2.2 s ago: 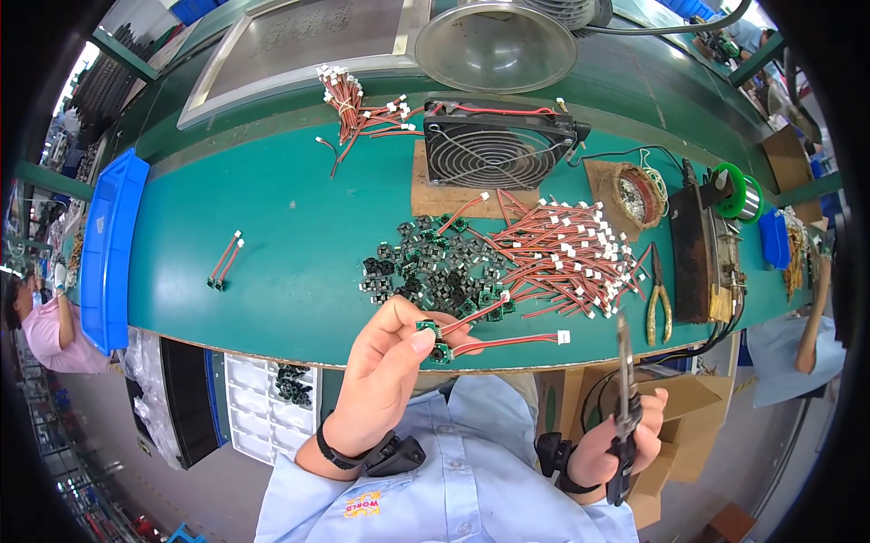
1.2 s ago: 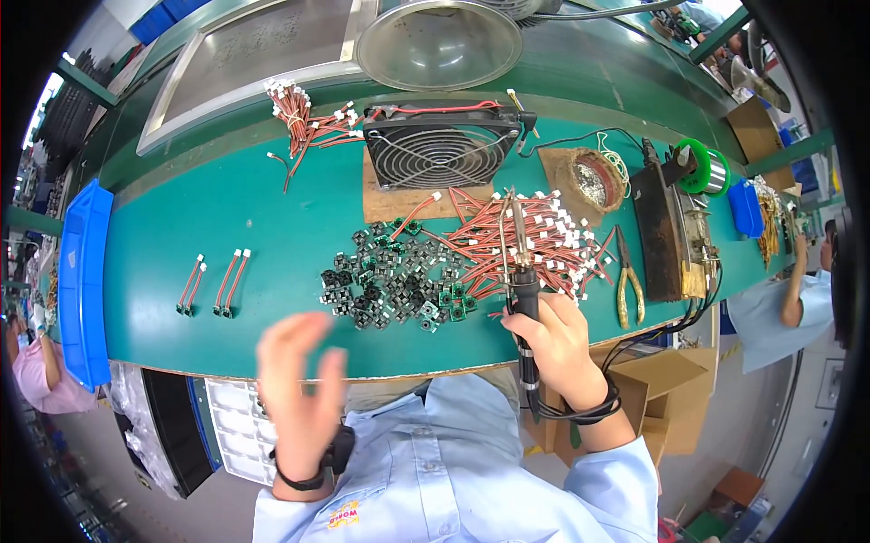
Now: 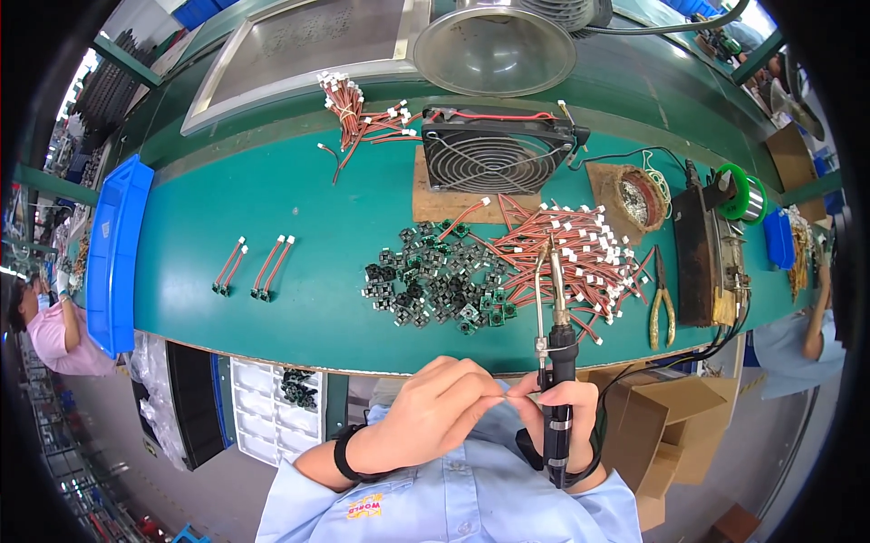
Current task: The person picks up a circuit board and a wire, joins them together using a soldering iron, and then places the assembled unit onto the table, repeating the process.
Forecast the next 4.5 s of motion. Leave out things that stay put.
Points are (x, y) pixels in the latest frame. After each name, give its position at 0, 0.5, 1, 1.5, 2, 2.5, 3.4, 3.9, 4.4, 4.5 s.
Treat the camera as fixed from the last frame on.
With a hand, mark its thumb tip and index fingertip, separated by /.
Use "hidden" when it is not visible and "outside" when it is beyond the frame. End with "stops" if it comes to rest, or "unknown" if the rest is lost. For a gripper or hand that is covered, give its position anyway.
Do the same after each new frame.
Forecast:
black soldering iron: (561, 345) (590, 310) (552, 316) (534, 321) (533, 321) (533, 320) (522, 321) (543, 311) (618, 324) (601, 350)
small green circuit board: hidden (386, 277) (475, 392) (464, 395) hidden hidden (472, 396) (485, 390) (474, 359) (469, 346)
red wire with white connector: (507, 395) (539, 366) (502, 400) (483, 399) (486, 398) (488, 398) (491, 399) (506, 384) (515, 338) (506, 321)
left hand: (481, 394)/(487, 388) (389, 283)/(381, 270) (459, 387)/(478, 376) (449, 385)/(475, 375) unknown
right hand: (509, 403)/(533, 393) (534, 371)/(581, 350) (499, 405)/(549, 371) (476, 404)/(520, 382) (475, 402)/(519, 383) (479, 401)/(521, 378) (491, 401)/(520, 372) (497, 394)/(526, 362) (535, 422)/(592, 359) (549, 453)/(607, 374)

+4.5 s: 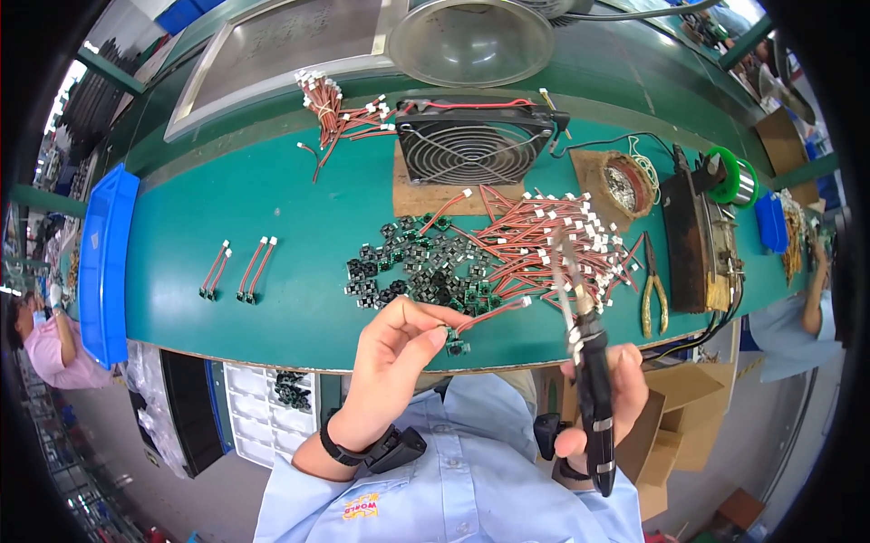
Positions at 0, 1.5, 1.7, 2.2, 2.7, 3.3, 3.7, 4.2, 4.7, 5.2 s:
black soldering iron: (590, 339) (520, 397) (520, 398) (523, 402) (575, 390) (578, 393) (527, 412) (527, 412) (531, 418) (636, 331)
small green circuit board: (454, 341) hidden (445, 320) (449, 324) (450, 329) (446, 331) (444, 332) (446, 333) (448, 332) (423, 355)
red wire with white connector: (491, 314) hidden (479, 291) (480, 290) (484, 296) (486, 296) (484, 298) (486, 300) (483, 295) (474, 334)
right hand: (541, 447)/(597, 364) (507, 434)/(522, 408) (508, 436)/(522, 409) (512, 441)/(526, 413) (552, 423)/(580, 391) (572, 414)/(604, 384) (508, 447)/(525, 429) (510, 448)/(526, 428) (519, 454)/(540, 427) (599, 351)/(622, 336)

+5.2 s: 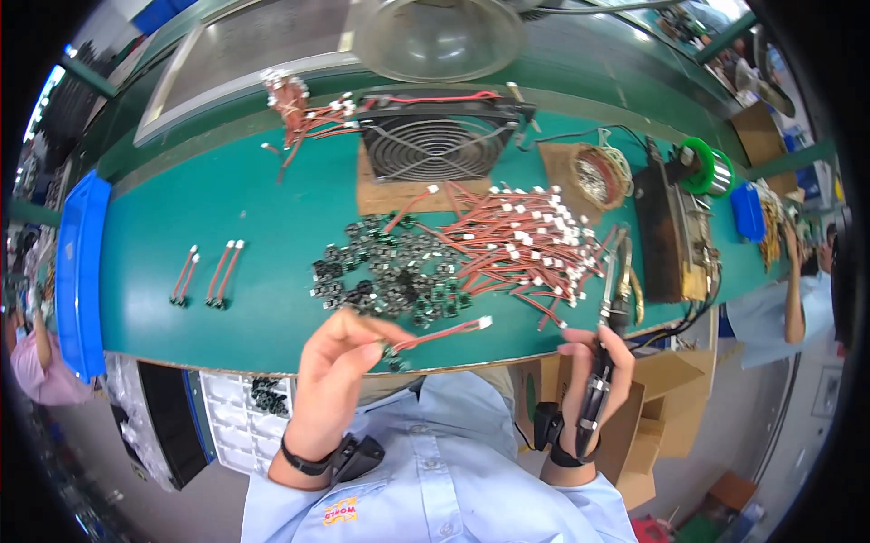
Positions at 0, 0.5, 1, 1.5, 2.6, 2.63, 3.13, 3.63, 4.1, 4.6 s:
black soldering iron: (613, 326) (567, 280) (519, 318) (545, 312) (509, 311) (508, 311) (505, 306) stops
small green circuit board: (393, 357) (431, 372) hidden hidden hidden hidden hidden hidden hidden hidden
red wire with white connector: (444, 334) (464, 352) hidden hidden hidden hidden hidden hidden hidden hidden
red wire with white connector: hidden (527, 302) (473, 373) (469, 373) (454, 367) stops
left hand: (380, 348)/(379, 350) (424, 367)/(424, 358) (446, 380)/(459, 369) (435, 377)/(444, 364) (413, 360)/(436, 334) (413, 360)/(436, 334) (415, 361)/(431, 335) (418, 366)/(431, 340) (414, 367)/(427, 343) (417, 367)/(424, 343)
right hand: (576, 347)/(599, 331) (536, 307)/(549, 296) (480, 384)/(498, 365) (484, 380)/(524, 360) (447, 394)/(496, 374) stops

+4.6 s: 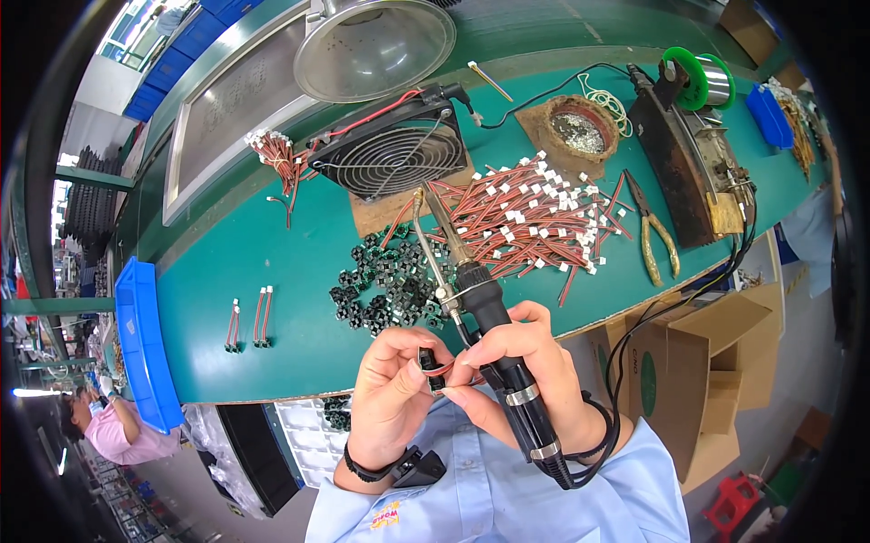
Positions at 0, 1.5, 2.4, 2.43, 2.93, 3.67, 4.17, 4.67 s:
black soldering iron: (480, 293) (509, 274) (547, 382) (543, 389) (526, 390) (532, 391) (533, 397) (534, 399)
small green circuit board: hidden (420, 359) (371, 323) (371, 324) (374, 329) (381, 330) (378, 330) (367, 339)
red wire with white connector: hidden (438, 330) (395, 307) (395, 308) (389, 307) (395, 308) (393, 309) (392, 318)
small green circuit board: (431, 369) (439, 367) (399, 327) (397, 328) (398, 334) (405, 335) (402, 336) (392, 348)
red wire with white connector: (444, 369) (474, 358) (443, 293) (441, 293) (435, 297) (443, 297) (440, 299) (442, 313)
left hand: (413, 371)/(423, 346) (439, 368)/(429, 356) (402, 330)/(392, 329) (403, 330)/(393, 328) (411, 337)/(394, 334) stops
right hand: (450, 391)/(476, 357) (465, 368)/(486, 325) (542, 426)/(553, 391) (536, 434)/(543, 404) (524, 440)/(533, 407) (529, 437)/(529, 411) (529, 438)/(527, 418) (530, 439)/(529, 419)

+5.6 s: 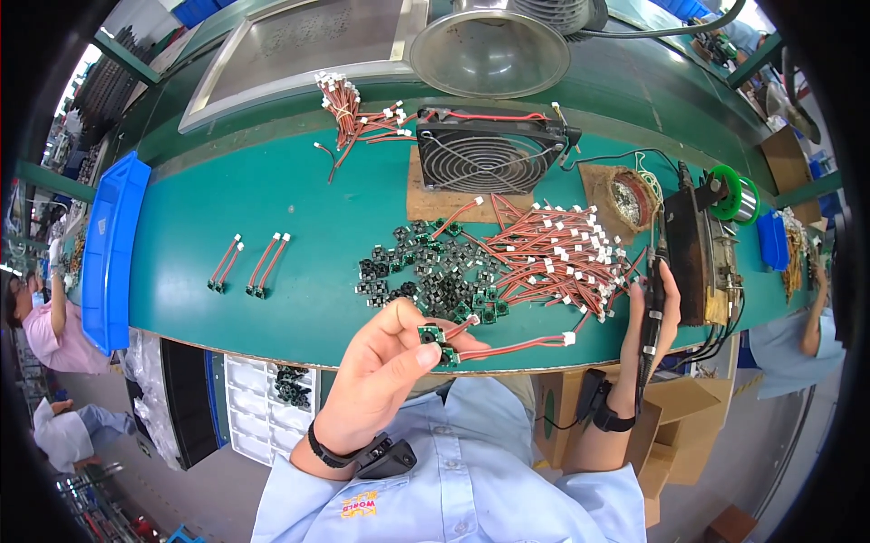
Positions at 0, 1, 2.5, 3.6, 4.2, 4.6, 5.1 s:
black soldering iron: (654, 296) (612, 339) (549, 337) (588, 309) (549, 312) (531, 317) (529, 317)
small green circuit board: (430, 334) (248, 295) (256, 296) stops
red wire with white connector: (458, 327) (275, 273) stops
small green circuit board: (447, 356) (258, 304) (265, 304) stops
red wire with white connector: (514, 348) (284, 284) stops
small green circuit board: hidden hidden hidden (454, 321) (469, 383) (462, 386) (462, 388)
red wire with white connector: hidden hidden (508, 378) (540, 365) (499, 392) (480, 391) (484, 391)
left hand: (434, 349)/(426, 338) (256, 305)/(246, 303) (493, 387)/(496, 377) (452, 330)/(456, 310) (460, 383)/(467, 359) (449, 384)/(465, 361) (448, 385)/(465, 362)
right hand: (643, 292)/(670, 268) (586, 339)/(600, 322) (514, 386)/(533, 371) (533, 372)/(580, 345) (496, 395)/(549, 358) (473, 399)/(522, 367) (473, 396)/(526, 365)

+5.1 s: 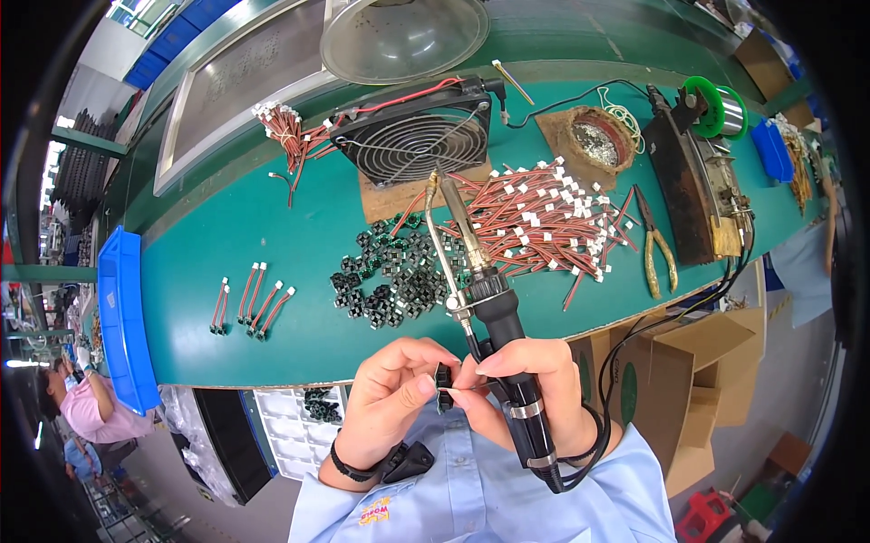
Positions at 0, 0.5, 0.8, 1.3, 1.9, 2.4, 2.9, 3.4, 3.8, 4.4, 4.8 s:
black soldering iron: (493, 301) (492, 296) (489, 295) (489, 295) (487, 295) (493, 293) (479, 303) (500, 301) (525, 275) (520, 391) (517, 393)
small green circuit board: (443, 387) (445, 389) (446, 388) (447, 387) (449, 386) (453, 387) (457, 385) (466, 381) (461, 376) (425, 327) hidden
red wire with white connector: (457, 390) (460, 390) (462, 390) (465, 390) (467, 389) (471, 388) (473, 386) (482, 372) (495, 356) (452, 284) hidden
right hand: (453, 394)/(492, 357) (456, 393)/(496, 353) (459, 394)/(495, 350) (461, 392)/(495, 349) (462, 393)/(494, 348) (466, 391)/(499, 343) (475, 394)/(483, 354) (478, 389)/(495, 353) (484, 376)/(511, 325) (518, 435)/(527, 403) (516, 434)/(521, 403)

